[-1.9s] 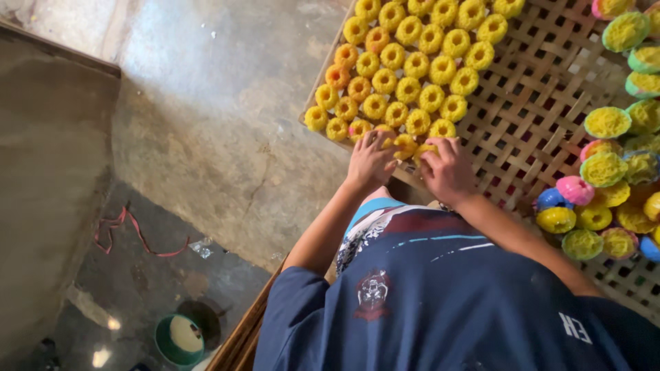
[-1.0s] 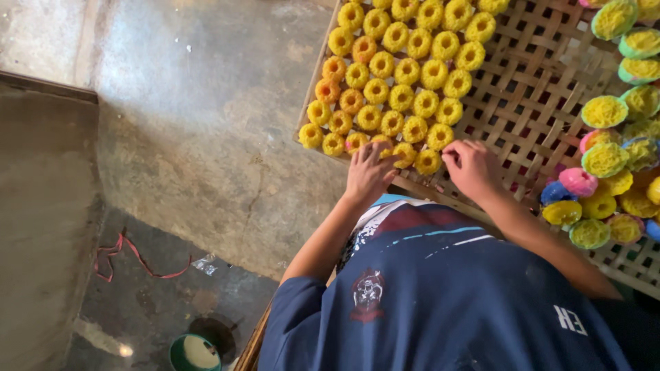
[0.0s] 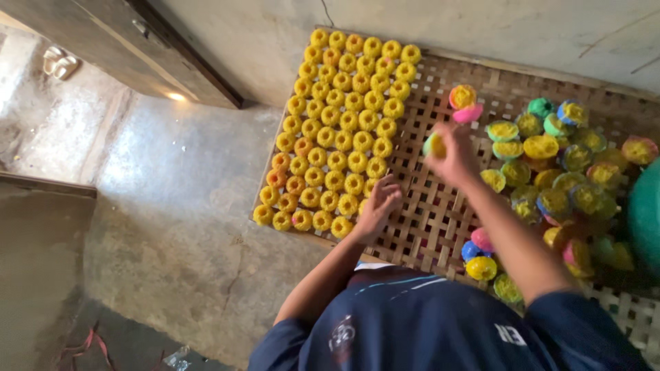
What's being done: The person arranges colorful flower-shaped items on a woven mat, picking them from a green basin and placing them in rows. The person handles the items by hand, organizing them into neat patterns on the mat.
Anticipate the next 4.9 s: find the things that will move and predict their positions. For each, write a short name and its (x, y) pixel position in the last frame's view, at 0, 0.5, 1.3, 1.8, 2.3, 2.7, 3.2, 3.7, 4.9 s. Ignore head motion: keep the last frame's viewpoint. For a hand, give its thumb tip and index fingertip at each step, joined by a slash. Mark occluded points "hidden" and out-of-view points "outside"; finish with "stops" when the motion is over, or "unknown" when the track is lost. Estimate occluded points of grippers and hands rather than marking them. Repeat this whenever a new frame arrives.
light green mold: (434, 145) (449, 143) outside hidden hidden hidden hidden hidden hidden
pink mold: (467, 112) (467, 112) (546, 68) (571, 37) outside hidden hidden hidden hidden
pink mold: (462, 97) (462, 97) (462, 97) (462, 97) (482, 74) (533, 86) (505, 116) hidden hidden
light green mold: (502, 131) (502, 131) (502, 131) (502, 131) (502, 131) (502, 131) (502, 131) (520, 100) (481, 145)
light green mold: (507, 149) (507, 149) (507, 149) (507, 149) (507, 149) (507, 149) (507, 149) (507, 149) (513, 131)
yellow flower-shaped cake: hidden (435, 159) (483, 160) stops
yellow flower-shaped cake: hidden (476, 110) (494, 103) (511, 88) (490, 85) stops
yellow flower-shaped cake: hidden hidden hidden hidden hidden (528, 86) (480, 122) stops
left hand: (397, 193)/(397, 178) (421, 130)/(439, 143) (505, 123)/(502, 85) (482, 106)/(497, 37) (480, 83)/(494, 49) (539, 89)/(566, 42) (496, 90)/(502, 58) (531, 103)/(554, 67) (496, 146)/(504, 116)
right hand: (427, 160)/(435, 131) (453, 163)/(456, 155) outside (504, 101)/(518, 94) outside (552, 89)/(550, 84) (524, 112)/(541, 102) (618, 94)/(629, 88) (538, 110)/(534, 92)

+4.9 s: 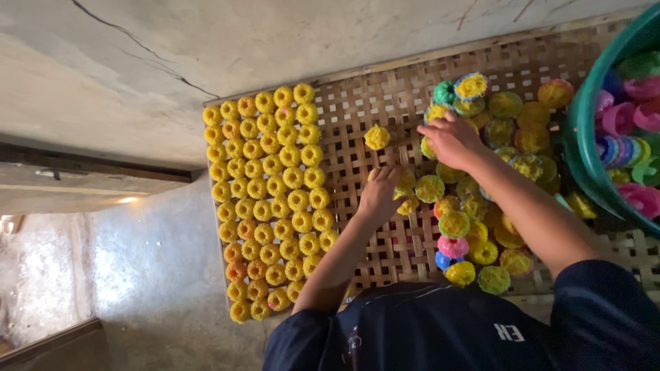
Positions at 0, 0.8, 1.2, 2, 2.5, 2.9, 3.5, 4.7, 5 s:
light green mold: (403, 180) (404, 169) (397, 164) hidden hidden hidden hidden hidden hidden
light green mold: (429, 147) (422, 134) (420, 126) hidden hidden hidden hidden hidden hidden
blue mold: (438, 113) (438, 113) (438, 113) (438, 113) (431, 116) (421, 100) (446, 110) hidden hidden
pink mold: hidden hidden hidden (471, 146) (471, 146) (471, 146) hidden hidden (394, 137)
yellow flower-shaped cake: hidden hidden hidden hidden (366, 151) (362, 162) (369, 161) (354, 164) (354, 164)
left hand: (408, 198)/(402, 166) (407, 186)/(401, 150) (405, 176)/(389, 141) (438, 155)/(453, 128) (373, 151)/(362, 130) (369, 175)/(355, 147) (373, 175)/(360, 145) (438, 156)/(445, 134) (399, 142)/(387, 124)
right hand: (432, 143)/(421, 127) (412, 150)/(426, 137) (412, 143)/(428, 125) unknown

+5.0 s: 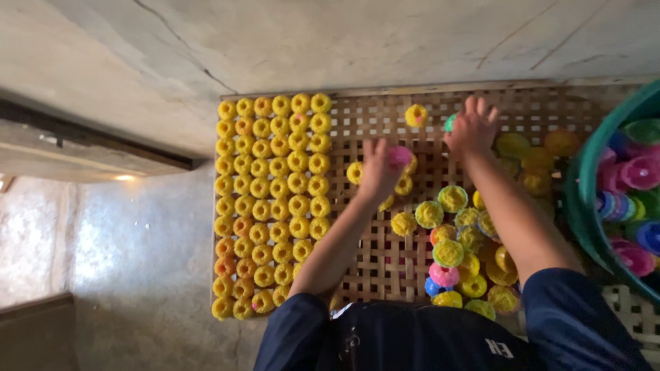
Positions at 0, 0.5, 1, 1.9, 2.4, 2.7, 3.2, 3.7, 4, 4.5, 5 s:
dark green mold: (452, 124) (450, 122) outside hidden hidden hidden hidden hidden hidden hidden hidden
pink mold: (398, 157) (353, 197) (354, 221) (330, 248) (302, 215) (296, 211) (303, 207) (317, 203) (310, 206) (323, 206) (321, 206)
yellow flower-shaped cake: hidden hidden hidden (308, 266) (326, 169) (323, 108) (310, 108) (317, 103) stops
yellow flower-shaped cake: (416, 115) (416, 115) (416, 115) (416, 115) (416, 115) (416, 115) (416, 115) (377, 108) (351, 101) (341, 101) (341, 101)
yellow flower-shaped cake: hidden (447, 122) (452, 130) (452, 130) (452, 130) (452, 130) (452, 130) (452, 130) (452, 130) (441, 125) (381, 100)
left hand: (402, 162)/(394, 143) (354, 196)/(351, 201) (351, 215)/(350, 201) (314, 253)/(328, 229) (294, 217)/(282, 194) (287, 209)/(276, 190) (296, 207)/(288, 188) (309, 203)/(302, 185) (303, 203)/(297, 186) (317, 203)/(312, 185) (314, 205)/(309, 187)
right hand: (447, 133)/(464, 117) (448, 144)/(458, 130) outside (341, 250)/(343, 239) (347, 165)/(352, 145) (338, 104)/(349, 89) (331, 114)/(336, 98) (376, 112)/(385, 95) (353, 99)/(363, 89) (439, 121)/(431, 108) (383, 96)/(391, 83)

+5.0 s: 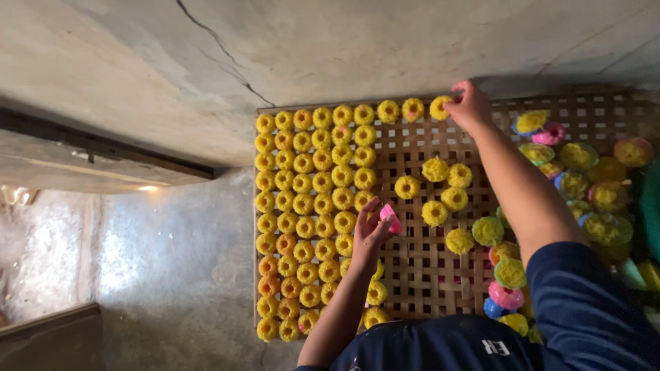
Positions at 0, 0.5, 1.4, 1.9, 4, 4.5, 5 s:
yellow flower-shaped cake: (435, 169) (435, 169) (391, 131) stops
yellow flower-shaped cake: (406, 187) (406, 187) (406, 187) (410, 168) (412, 131) stops
yellow flower-shaped cake: (434, 212) (434, 212) (434, 212) (434, 212) (431, 209) (408, 170) (392, 152)
yellow flower-shaped cake: (454, 198) (454, 198) (454, 198) (454, 198) (454, 198) (446, 183) (413, 151)
left hand: (389, 218)/(377, 198) (391, 220)/(378, 200) (386, 220)/(373, 201) (393, 220)/(381, 200) (438, 212)/(433, 195) (415, 178)/(397, 155) (391, 152)/(383, 144)
right hand: (445, 103)/(454, 90) (430, 140)/(429, 134) (391, 130)/(398, 127) (415, 168)/(415, 158) unknown

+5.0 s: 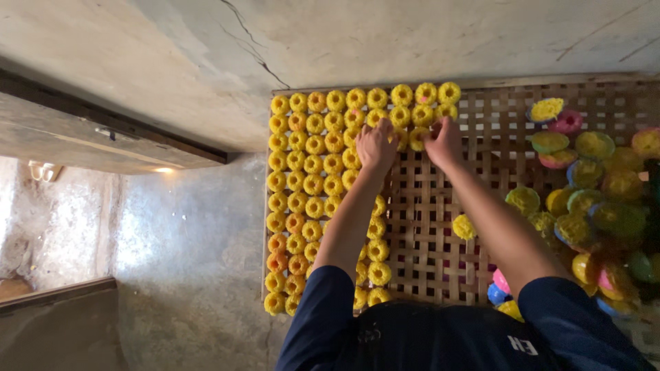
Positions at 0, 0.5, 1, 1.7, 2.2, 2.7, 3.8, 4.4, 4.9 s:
blue mold: (546, 109) (495, 142) (441, 177) (420, 186) (432, 182) (397, 182) (413, 235) (400, 248) (383, 224)
pink mold: (566, 122) (566, 122) (566, 122) (566, 122) (566, 122) (566, 122) (418, 219) (403, 235) (393, 230)
yellow flower-shaped cake: hidden hidden (442, 177) (428, 188) (437, 160) (445, 138) (445, 154) stops
yellow flower-shaped cake: hidden hidden hidden hidden hidden hidden (418, 222) (406, 236) (402, 230)
left hand: (397, 137)/(389, 129) (393, 133)/(389, 126) (420, 159)/(446, 155) (419, 176)/(425, 163) (446, 189)/(429, 151) (412, 181)/(389, 158) (394, 206)/(423, 200) (389, 224)/(405, 216) (387, 218)/(386, 212)
right hand: (424, 132)/(435, 126) (496, 118)/(518, 80) (439, 195)/(442, 157) (449, 181)/(446, 177) (444, 179)/(430, 175) (443, 135)/(455, 127) (429, 244)/(435, 212) (411, 248)/(412, 240) (397, 240)/(401, 225)

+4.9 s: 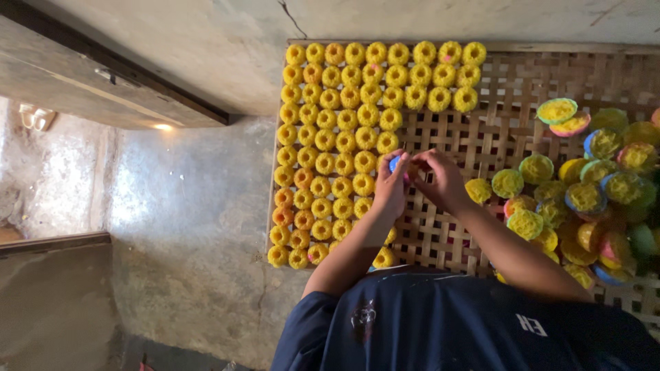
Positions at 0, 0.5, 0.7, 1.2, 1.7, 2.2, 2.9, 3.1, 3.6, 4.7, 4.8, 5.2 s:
blue mold: (396, 164) (395, 164) (390, 160) (367, 157) (375, 156) (428, 183) (404, 187) (411, 173) (414, 176) (404, 163) (406, 162) (400, 160)
pink mold: (406, 171) (404, 172) (398, 164) (376, 160) (388, 160) (435, 182) (409, 189) (419, 181) (423, 180) (416, 161) (417, 162) (408, 157)
pink mold: (569, 124) (569, 124) (569, 124) (569, 124) (569, 124) (436, 166) (410, 166) (424, 166) (425, 169) (414, 160) (415, 161) (407, 157)
light green mold: (557, 110) (557, 110) (557, 110) (557, 110) (505, 133) (447, 157) (483, 151) (443, 167) (432, 170) (419, 159) (420, 160) (410, 156)
yellow flower-shaped cake: (418, 165) (413, 162) (417, 155) (409, 115) stops
yellow flower-shaped cake: hidden hidden hidden hidden hidden (462, 164) (493, 164) (454, 179) (444, 184) (434, 161) (433, 159) (429, 153)
left hand: (402, 156)/(400, 152) (401, 155)/(400, 151) (399, 157)/(397, 149) (373, 151)/(371, 145) (380, 151)/(380, 145) (423, 158)/(443, 157) (407, 171)/(414, 158) (421, 173)/(429, 160) (430, 179)/(432, 165) (428, 165)/(415, 153) (429, 166)/(414, 153) (421, 166)/(398, 144)
right hand: (412, 175)/(418, 160) (411, 175)/(417, 163) (417, 157)/(427, 145) (413, 113)/(421, 107) (500, 104)/(528, 72) (449, 184)/(450, 145) (460, 178)/(479, 146) (435, 201)/(451, 159) (433, 192)/(439, 180) (432, 167)/(435, 157) (428, 163)/(436, 152) (428, 154)/(437, 135)

